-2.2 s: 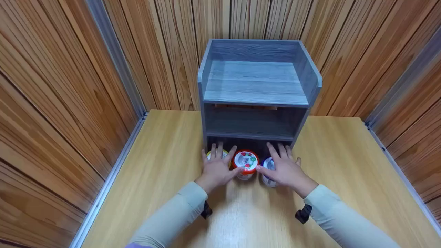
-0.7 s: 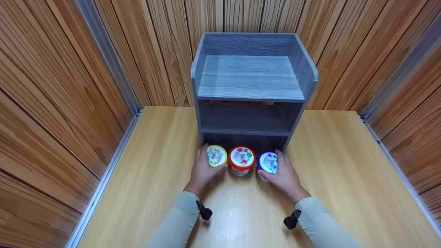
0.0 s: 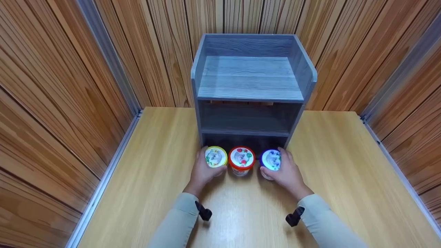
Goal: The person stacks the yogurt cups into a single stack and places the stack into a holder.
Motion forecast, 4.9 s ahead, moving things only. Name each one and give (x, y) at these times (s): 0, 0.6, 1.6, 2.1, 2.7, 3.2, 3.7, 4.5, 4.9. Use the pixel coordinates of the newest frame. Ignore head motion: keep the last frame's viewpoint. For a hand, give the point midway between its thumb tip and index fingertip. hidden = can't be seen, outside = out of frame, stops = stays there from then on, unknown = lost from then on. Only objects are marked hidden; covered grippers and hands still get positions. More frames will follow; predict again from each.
yogurt cup with purple lid: (271, 163) (270, 155) (262, 149) (253, 147) (240, 148) (232, 148) (223, 150) (215, 152) (215, 152)
right hand: (273, 158) (272, 151) (263, 146) (253, 144) (242, 144) (234, 145) (225, 146) (215, 149) (215, 149)

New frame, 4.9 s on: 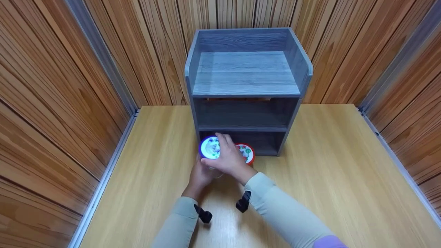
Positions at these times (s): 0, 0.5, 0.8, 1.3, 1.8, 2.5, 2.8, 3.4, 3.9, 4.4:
right hand: (212, 147) (213, 147) (213, 146) (227, 141) (243, 145) (248, 153) (247, 154) (246, 155) (248, 151) (250, 147)

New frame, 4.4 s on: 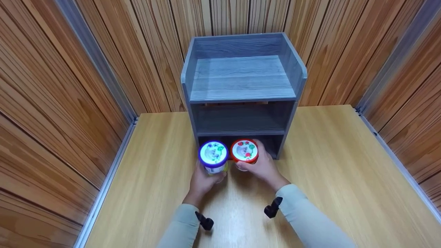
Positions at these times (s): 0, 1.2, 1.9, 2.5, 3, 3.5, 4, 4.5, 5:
yogurt cup with red lid: (245, 154) (246, 147) (244, 139) (243, 135) (240, 133) (235, 132) (228, 133) (223, 135) (219, 137)
right hand: (249, 151) (250, 145) (248, 138) (245, 134) (242, 131) (237, 130) (229, 131) (223, 134) (219, 136)

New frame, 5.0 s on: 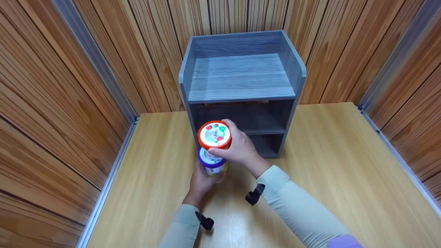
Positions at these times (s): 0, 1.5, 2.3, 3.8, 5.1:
right hand: (219, 136) (217, 136) (240, 126) (248, 152) (257, 148)

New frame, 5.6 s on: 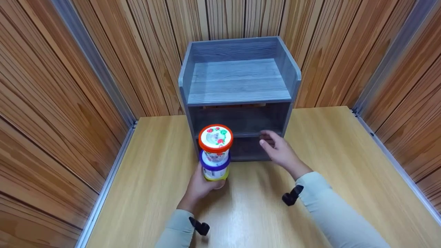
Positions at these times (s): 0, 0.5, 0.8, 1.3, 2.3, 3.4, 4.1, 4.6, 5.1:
yogurt cup with yellow lid: (217, 180) (217, 180) (217, 180) (218, 179) (220, 177) (223, 166) (225, 155) (225, 149) (225, 142)
yogurt cup with red lid: (216, 143) (216, 142) (217, 141) (217, 139) (218, 136) (222, 118) (221, 102) (218, 90) (218, 77)
yogurt cup with purple lid: (215, 167) (215, 166) (215, 165) (216, 164) (217, 162) (221, 148) (222, 135) (221, 126) (221, 116)
left hand: (221, 168) (220, 167) (221, 167) (222, 165) (223, 163) (227, 152) (229, 141) (228, 133) (228, 126)
right hand: (263, 137) (276, 113) (282, 99) (294, 73) (295, 66) (294, 69) stops

